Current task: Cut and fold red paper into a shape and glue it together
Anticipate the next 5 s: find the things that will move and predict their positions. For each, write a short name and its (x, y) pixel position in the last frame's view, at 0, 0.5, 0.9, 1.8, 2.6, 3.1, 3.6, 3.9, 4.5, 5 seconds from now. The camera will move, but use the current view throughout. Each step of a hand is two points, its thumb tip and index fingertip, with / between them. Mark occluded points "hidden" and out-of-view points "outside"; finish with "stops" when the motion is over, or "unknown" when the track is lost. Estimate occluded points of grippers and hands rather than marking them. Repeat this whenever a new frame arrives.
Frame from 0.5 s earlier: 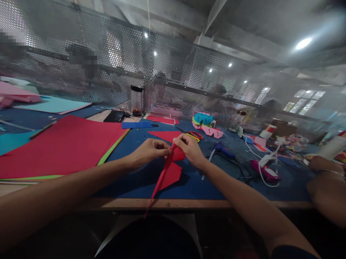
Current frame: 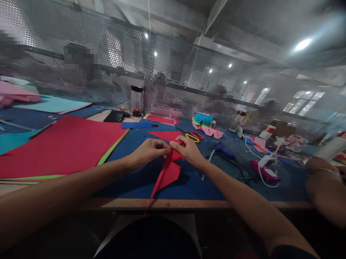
folded red paper glasses shape: (169, 163) (169, 163) (169, 162) (170, 162) (169, 161) (170, 160) (170, 158) (170, 157) (169, 145) (164, 139)
left hand: (173, 151)/(171, 154) (174, 153)/(171, 157) (173, 152)/(170, 155) (174, 153)/(171, 156) (173, 152)/(171, 154) (172, 155)/(172, 152) (171, 154)/(167, 150) (171, 152)/(167, 150) (166, 142)/(166, 142) (163, 136)/(163, 134)
right hand: (170, 142)/(174, 148) (174, 139)/(177, 148) (176, 136)/(179, 146) (174, 138)/(176, 147) (172, 139)/(177, 146) (174, 138)/(179, 146) (178, 134)/(183, 145) (179, 133)/(184, 144) (182, 131)/(181, 135) (175, 142)/(173, 141)

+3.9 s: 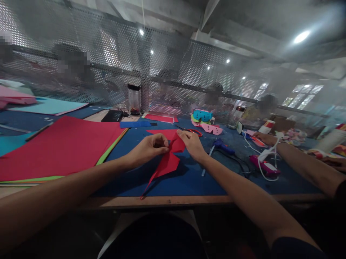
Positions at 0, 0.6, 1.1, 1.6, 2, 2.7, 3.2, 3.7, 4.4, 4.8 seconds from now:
folded red paper glasses shape: (170, 155) (168, 143) (163, 137) (163, 133) (164, 134) (164, 133) (165, 131) (166, 129) stops
left hand: (170, 150)/(167, 147) (165, 140)/(165, 139) (162, 134)/(162, 131) (163, 136)/(161, 127) (166, 139)/(163, 128) (167, 142)/(164, 128) (167, 143)/(165, 128) (167, 145)/(166, 129) (168, 145)/(168, 128) (166, 141)/(165, 128)
right hand: (177, 130)/(183, 142) (181, 128)/(180, 133) (174, 139)/(171, 139) (168, 149)/(161, 145) (166, 149)/(164, 145) (166, 150)/(164, 146) (166, 149)/(165, 146) (166, 148)/(165, 147) (168, 146)/(168, 145) (167, 146)/(168, 144)

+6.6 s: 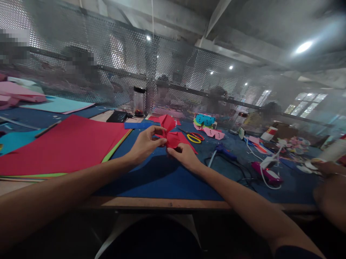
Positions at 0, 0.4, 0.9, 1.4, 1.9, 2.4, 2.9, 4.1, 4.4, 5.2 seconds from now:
left hand: (168, 140)/(165, 131) (168, 140)/(165, 131) (168, 141)/(166, 131) (168, 140)/(165, 131) (167, 137)/(159, 130) (168, 136)/(163, 138) (169, 137)/(163, 139) (171, 139)/(164, 141) (171, 139)/(163, 141) (169, 136)/(165, 137)
right hand: (166, 149)/(168, 154) (166, 149)/(168, 154) (165, 149)/(170, 156) (167, 147)/(168, 154) (166, 147)/(168, 154) (166, 148)/(168, 155) (165, 149)/(168, 158) (165, 149)/(168, 159) (165, 149)/(171, 161) (167, 148)/(169, 156)

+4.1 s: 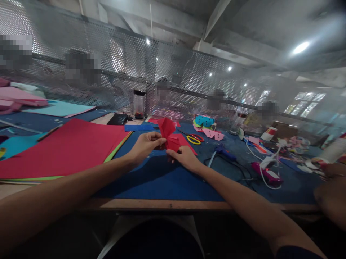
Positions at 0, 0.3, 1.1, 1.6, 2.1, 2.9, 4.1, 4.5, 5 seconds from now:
folded red paper glasses shape: (170, 136) (170, 136) (170, 136) (171, 139) (169, 141) (168, 142) (147, 133) (144, 131) (144, 130)
blue hot glue gun: (225, 154) (225, 154) (225, 154) (225, 154) (225, 154) (225, 154) (224, 151) (222, 149) (202, 126)
left hand: (170, 140)/(163, 143) (171, 140)/(163, 143) (168, 138)/(164, 139) (158, 126)/(164, 134) (166, 137)/(162, 134) (164, 135)/(163, 136) (142, 128)/(140, 128) (140, 127)/(138, 125) (139, 125)/(137, 124)
right hand: (165, 150)/(168, 161) (164, 151)/(171, 163) (167, 150)/(168, 157) (180, 141)/(180, 139) (184, 142)/(180, 137) (181, 137)/(180, 138) (226, 155)/(227, 151) (225, 152)/(226, 145) (197, 132)/(197, 132)

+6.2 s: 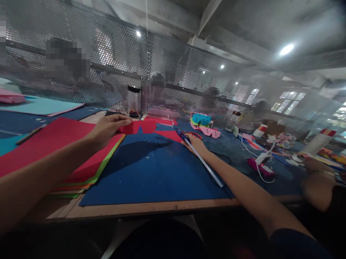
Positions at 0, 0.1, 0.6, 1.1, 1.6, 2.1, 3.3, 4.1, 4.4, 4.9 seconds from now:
folded red paper glasses shape: (139, 127) (140, 127) (148, 135) (150, 137) (151, 137) (150, 137) (146, 133) (129, 129) stops
blue hot glue gun: (183, 137) (183, 136) (182, 135) (177, 141) (177, 143) (177, 143) (181, 139) (173, 135) stops
left hand: (135, 122)/(131, 121) (135, 122)/(131, 122) (144, 131)/(143, 129) (146, 132)/(145, 130) (146, 133)/(145, 130) (146, 133)/(145, 131) (141, 128)/(140, 127) (123, 126)/(122, 126) stops
right hand: (182, 142)/(183, 135) (182, 142)/(184, 135) (178, 141)/(176, 142) (172, 149)/(179, 153) (171, 152)/(180, 154) (170, 153)/(181, 154) (172, 147)/(175, 149) (169, 143)/(173, 146) stops

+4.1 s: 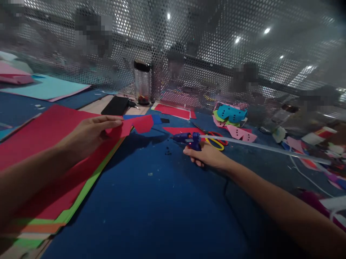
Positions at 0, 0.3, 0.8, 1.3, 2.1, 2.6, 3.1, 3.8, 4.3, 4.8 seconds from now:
folded red paper glasses shape: (131, 126) (132, 128) (132, 128) (135, 130) (146, 147) stops
blue hot glue gun: (189, 140) (185, 141) (185, 140) (190, 138) (188, 162) (186, 164) (187, 165) stops
left hand: (122, 124)/(122, 122) (121, 125)/(122, 124) (121, 125)/(122, 124) (126, 127)/(125, 126) (139, 141)/(139, 136) stops
right hand: (183, 153)/(187, 154) (182, 153)/(186, 156) (181, 152)/(187, 156) (183, 150)/(185, 152) (179, 182)/(180, 174) (180, 183)/(181, 175) (179, 184)/(181, 174) (179, 183)/(182, 175) (179, 185)/(184, 179) (177, 185)/(188, 181)

